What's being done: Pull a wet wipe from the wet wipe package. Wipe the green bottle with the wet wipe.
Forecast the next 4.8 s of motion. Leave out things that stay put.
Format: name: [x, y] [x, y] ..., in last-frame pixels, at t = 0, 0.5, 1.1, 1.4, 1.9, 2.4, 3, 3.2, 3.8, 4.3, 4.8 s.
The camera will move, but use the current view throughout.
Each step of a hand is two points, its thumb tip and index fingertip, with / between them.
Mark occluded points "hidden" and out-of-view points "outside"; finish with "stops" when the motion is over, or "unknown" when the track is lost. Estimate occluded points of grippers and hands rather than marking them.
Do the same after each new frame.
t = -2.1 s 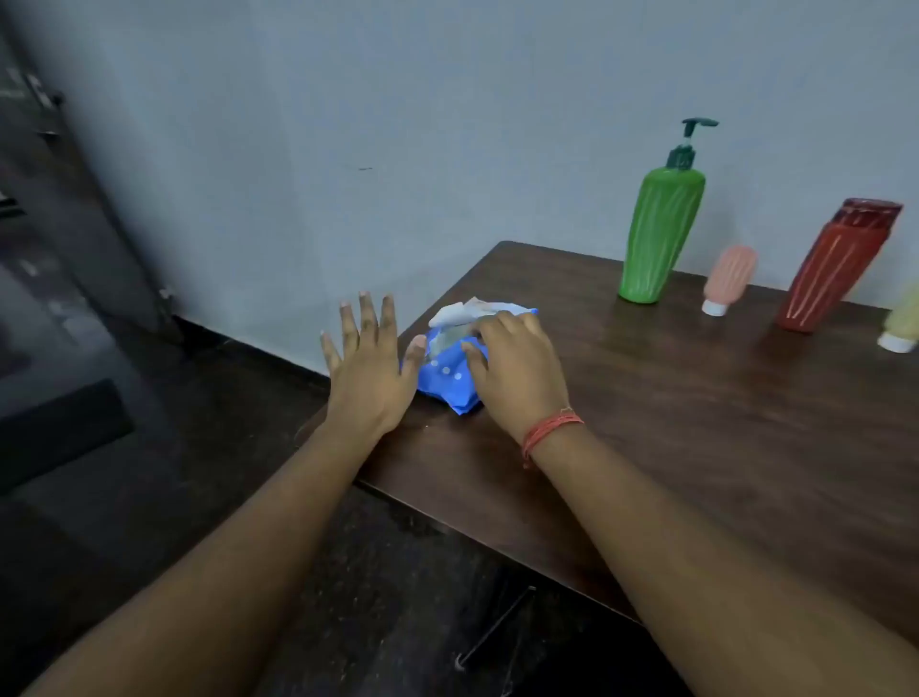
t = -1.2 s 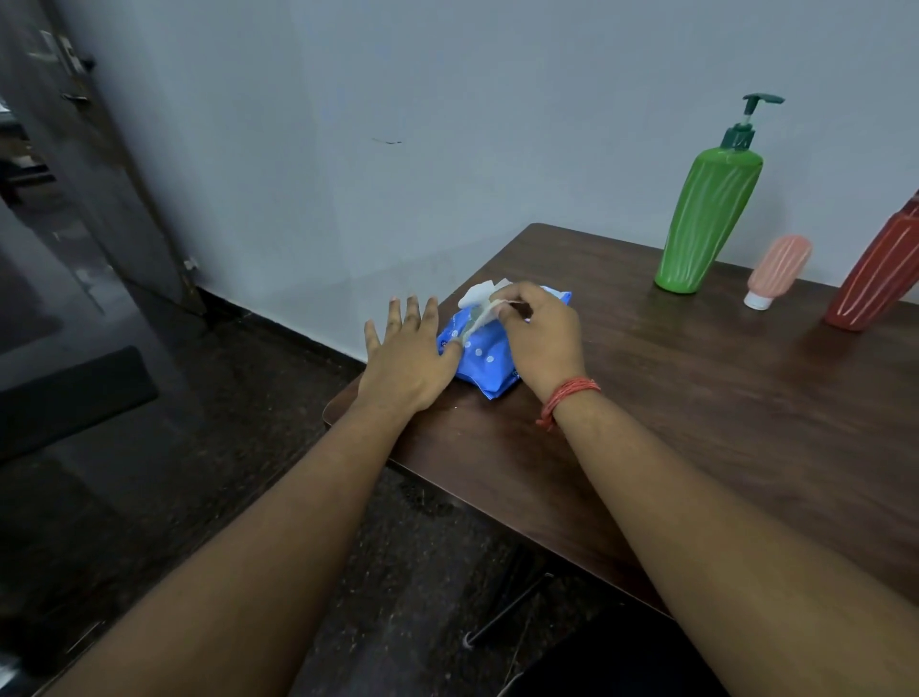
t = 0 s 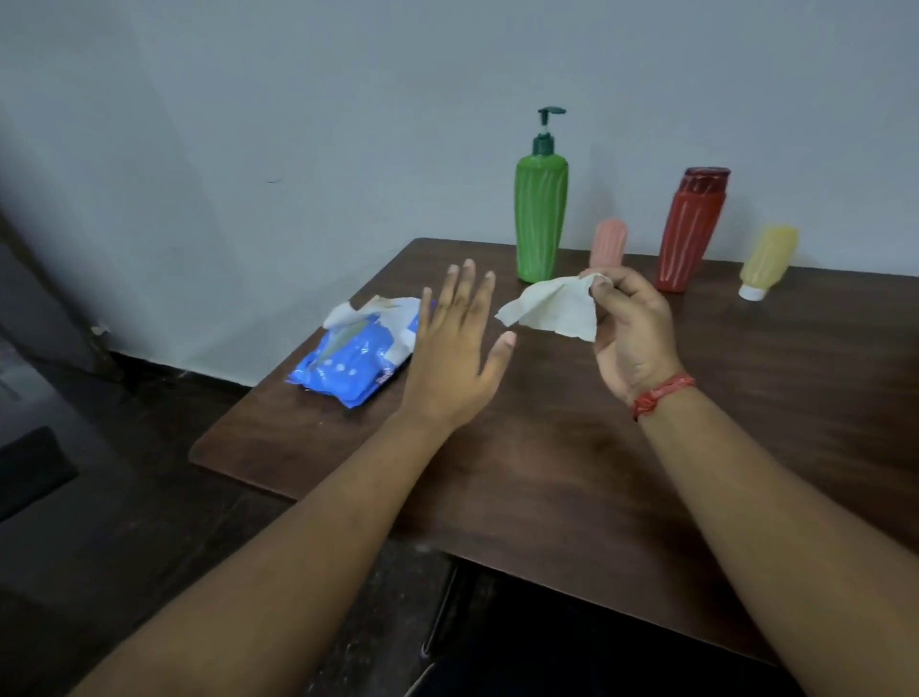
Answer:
white wet wipe: [556, 306] [679, 329] [652, 337] [674, 347] [651, 332] [655, 333] [669, 324] [666, 320] [672, 309] [710, 257] [704, 279]
green pump bottle: [540, 210] [540, 210] [540, 210] [540, 210] [540, 210] [540, 210] [540, 210] [543, 210] [595, 243] [663, 279] [675, 289]
left hand: [505, 333]/[487, 276] [657, 327]/[661, 334] [631, 334]/[623, 300] [652, 337]/[668, 314] [633, 327]/[631, 294] [625, 307]/[632, 306] [551, 268]/[505, 247] [558, 265]/[519, 237] [599, 286]/[585, 269] [646, 332]/[640, 315] [653, 342]/[646, 320]
right hand: [589, 284]/[585, 282] [709, 292]/[699, 289] [674, 329]/[693, 306] [691, 323]/[708, 297] [671, 327]/[671, 300] [674, 313]/[673, 311] [683, 313]/[678, 299] [679, 310]/[675, 295] [692, 305]/[684, 289] [708, 279]/[707, 253] [723, 288]/[719, 264]

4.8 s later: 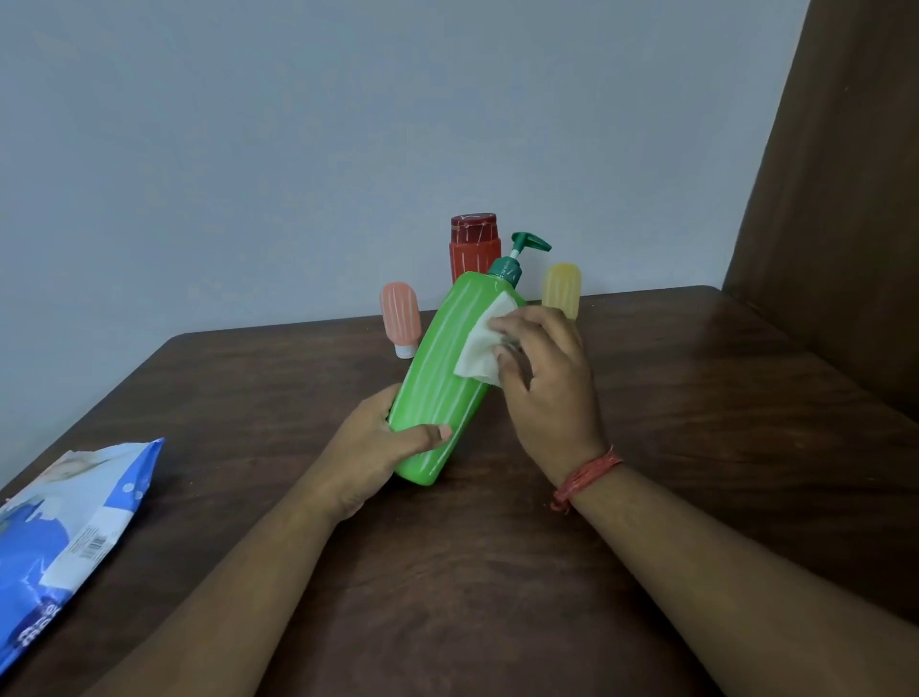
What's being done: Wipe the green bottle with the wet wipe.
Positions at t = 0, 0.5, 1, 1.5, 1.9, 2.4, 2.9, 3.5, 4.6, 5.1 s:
white wet wipe: [487, 342] [497, 329] [539, 287] [540, 306] [547, 304] [575, 289] [553, 294] [499, 329] [498, 291] [499, 299]
green pump bottle: [449, 366] [457, 362] [485, 364] [491, 369] [481, 365] [490, 366] [484, 364] [464, 363] [463, 363] [486, 371]
left hand: [450, 434]/[442, 400] [453, 437]/[446, 394] [472, 443]/[458, 392] [470, 446]/[459, 398] [468, 441]/[454, 397] [471, 448]/[469, 398] [468, 447]/[467, 402] [467, 433]/[461, 396] [472, 435]/[462, 392] [484, 444]/[466, 403]
right hand: [509, 348]/[496, 322] [524, 330]/[509, 310] [563, 294]/[547, 255] [570, 292]/[537, 269] [562, 306]/[554, 291] [545, 308]/[537, 266] [553, 280]/[555, 284] [521, 317]/[516, 303] [511, 332]/[487, 296] [544, 313]/[505, 277]

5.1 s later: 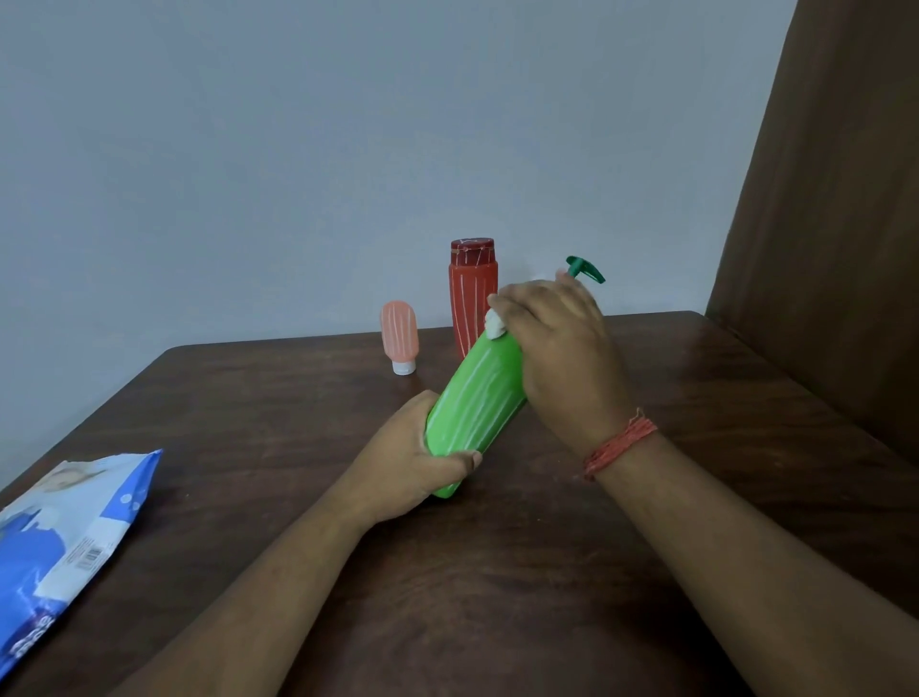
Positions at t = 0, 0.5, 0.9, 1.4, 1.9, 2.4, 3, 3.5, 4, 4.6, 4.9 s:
white wet wipe: [497, 319] [485, 315] [490, 320] [500, 307] [467, 346] [510, 322] [501, 342] [493, 354] [486, 371] [467, 385] [465, 384]
green pump bottle: [485, 387] [468, 382] [472, 384] [479, 382] [471, 373] [465, 373] [459, 374] [456, 374] [450, 373] [445, 368] [443, 367]
left hand: [482, 458]/[463, 419] [472, 448]/[456, 410] [475, 449]/[457, 407] [474, 448]/[454, 409] [468, 449]/[453, 409] [463, 444]/[453, 409] [458, 442]/[454, 409] [457, 439]/[453, 407] [451, 438]/[452, 409] [442, 428]/[449, 406] [440, 407]/[450, 405]
right hand: [540, 333]/[503, 298] [517, 353]/[488, 323] [517, 353]/[490, 319] [529, 337]/[501, 303] [499, 369]/[468, 348] [525, 348]/[514, 317] [516, 350]/[503, 322] [500, 354]/[496, 331] [501, 366]/[484, 343] [483, 381]/[469, 362] [478, 380]/[468, 362]

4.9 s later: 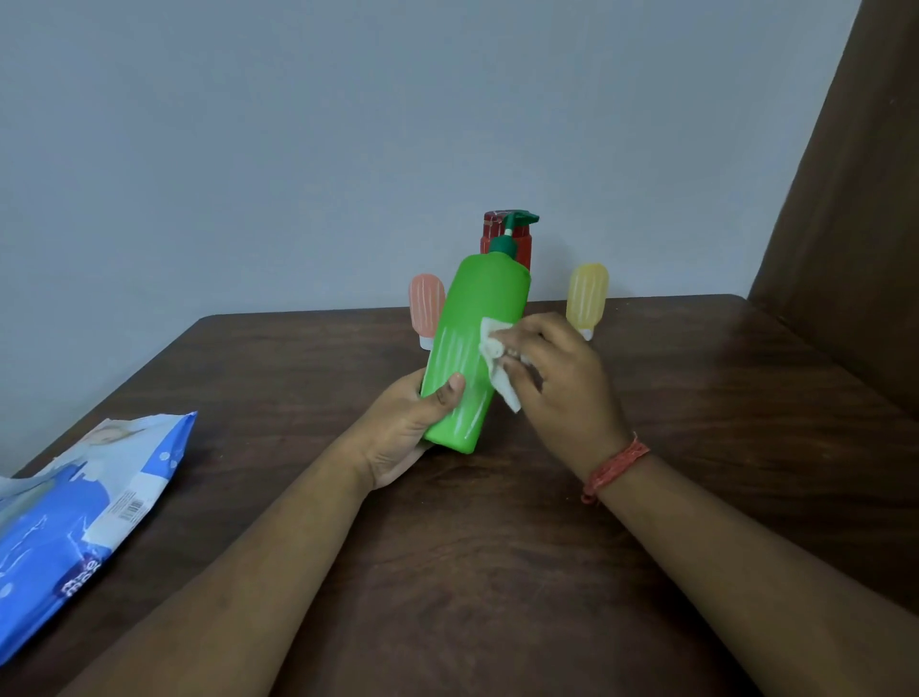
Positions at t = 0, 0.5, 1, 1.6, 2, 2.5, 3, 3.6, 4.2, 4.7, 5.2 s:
white wet wipe: [497, 359] [483, 355] [474, 379] [457, 403] [463, 397] [451, 401] [466, 368] [495, 341] [469, 349] [431, 410] [456, 367]
green pump bottle: [475, 341] [485, 345] [475, 340] [454, 330] [449, 331] [452, 332] [479, 340] [478, 349] [481, 352] [475, 343] [486, 345]
left hand: [473, 380]/[480, 380] [479, 383]/[487, 380] [471, 375]/[482, 377] [427, 346]/[472, 359] [423, 344]/[474, 356] [425, 347]/[471, 363] [469, 363]/[478, 370] [432, 363]/[469, 370] [411, 354]/[476, 372] [393, 356]/[468, 379] [413, 356]/[483, 376]
right hand: [511, 355]/[500, 337] [501, 356]/[487, 343] [486, 376]/[475, 360] [471, 397]/[458, 391] [475, 391]/[464, 384] [463, 398]/[454, 386] [486, 371]/[474, 357] [513, 348]/[500, 311] [494, 366]/[470, 333] [452, 415]/[430, 402] [474, 375]/[456, 361]

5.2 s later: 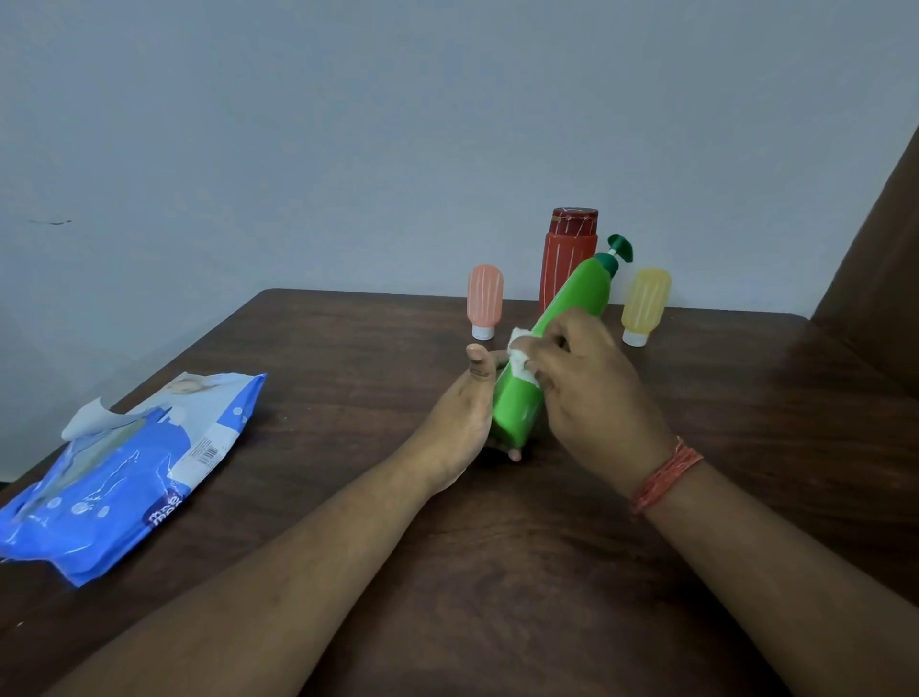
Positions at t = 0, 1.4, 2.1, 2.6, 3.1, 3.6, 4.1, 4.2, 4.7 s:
white wet wipe: [521, 355] [523, 356] [507, 369] [514, 356] [467, 400] [535, 347] [501, 383] [538, 358] [558, 359]
green pump bottle: [556, 335] [518, 313] [502, 310] [521, 316] [493, 302] [510, 310] [495, 308] [509, 315] [518, 323]
left hand: [489, 337]/[544, 367] [455, 331]/[520, 343] [450, 327]/[513, 336] [462, 332]/[524, 338] [430, 323]/[515, 353] [445, 325]/[521, 344] [435, 322]/[516, 347] [450, 324]/[525, 354] [460, 328]/[532, 360]
right hand: [540, 363]/[520, 349] [544, 361]/[524, 345] [532, 370]/[513, 361] [534, 372]/[517, 348] [500, 410]/[471, 394] [555, 361]/[541, 344] [523, 380]/[512, 379] [555, 355]/[543, 351] [573, 349]/[565, 346]

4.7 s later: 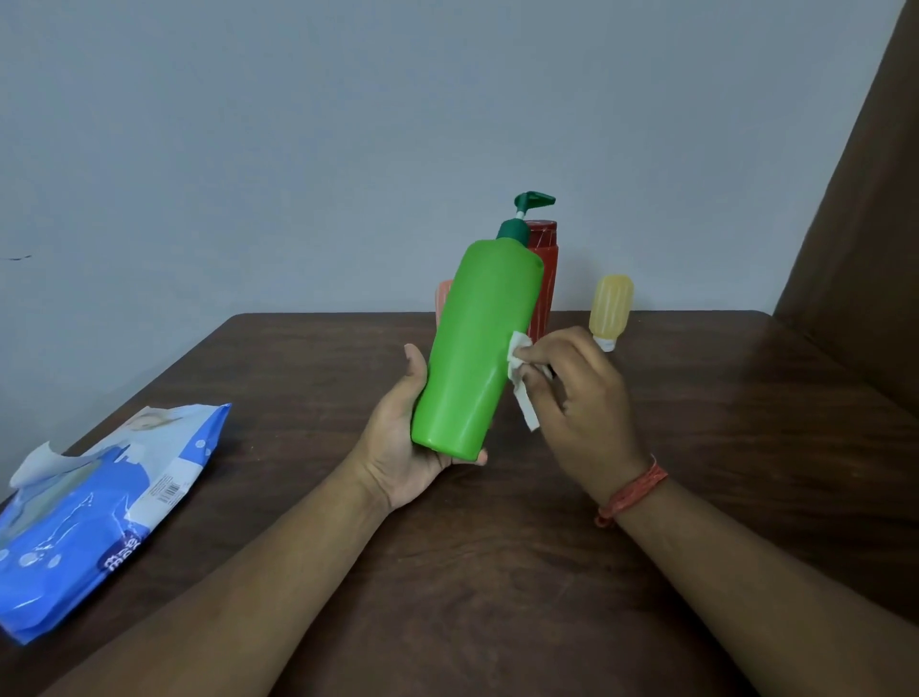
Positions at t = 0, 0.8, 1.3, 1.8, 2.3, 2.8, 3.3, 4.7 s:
white wet wipe: [520, 371] [588, 303] [540, 319] [464, 392] [571, 308] [555, 324] [531, 367] [554, 346]
green pump bottle: [478, 338] [513, 360] [534, 383] [508, 344] [522, 370] [508, 360] [489, 344] [495, 347]
left hand: [421, 347]/[494, 373] [472, 364]/[513, 375] [485, 373]/[520, 398] [406, 349]/[491, 382] [441, 358]/[512, 386] [425, 351]/[503, 378] [410, 347]/[491, 371] [423, 349]/[507, 380]
right hand: [534, 361]/[525, 358] [596, 306]/[588, 293] [567, 328]/[541, 318] [497, 398]/[471, 390] [589, 316]/[578, 297] [565, 338]/[552, 319] [542, 360]/[530, 353] [556, 332]/[551, 325]

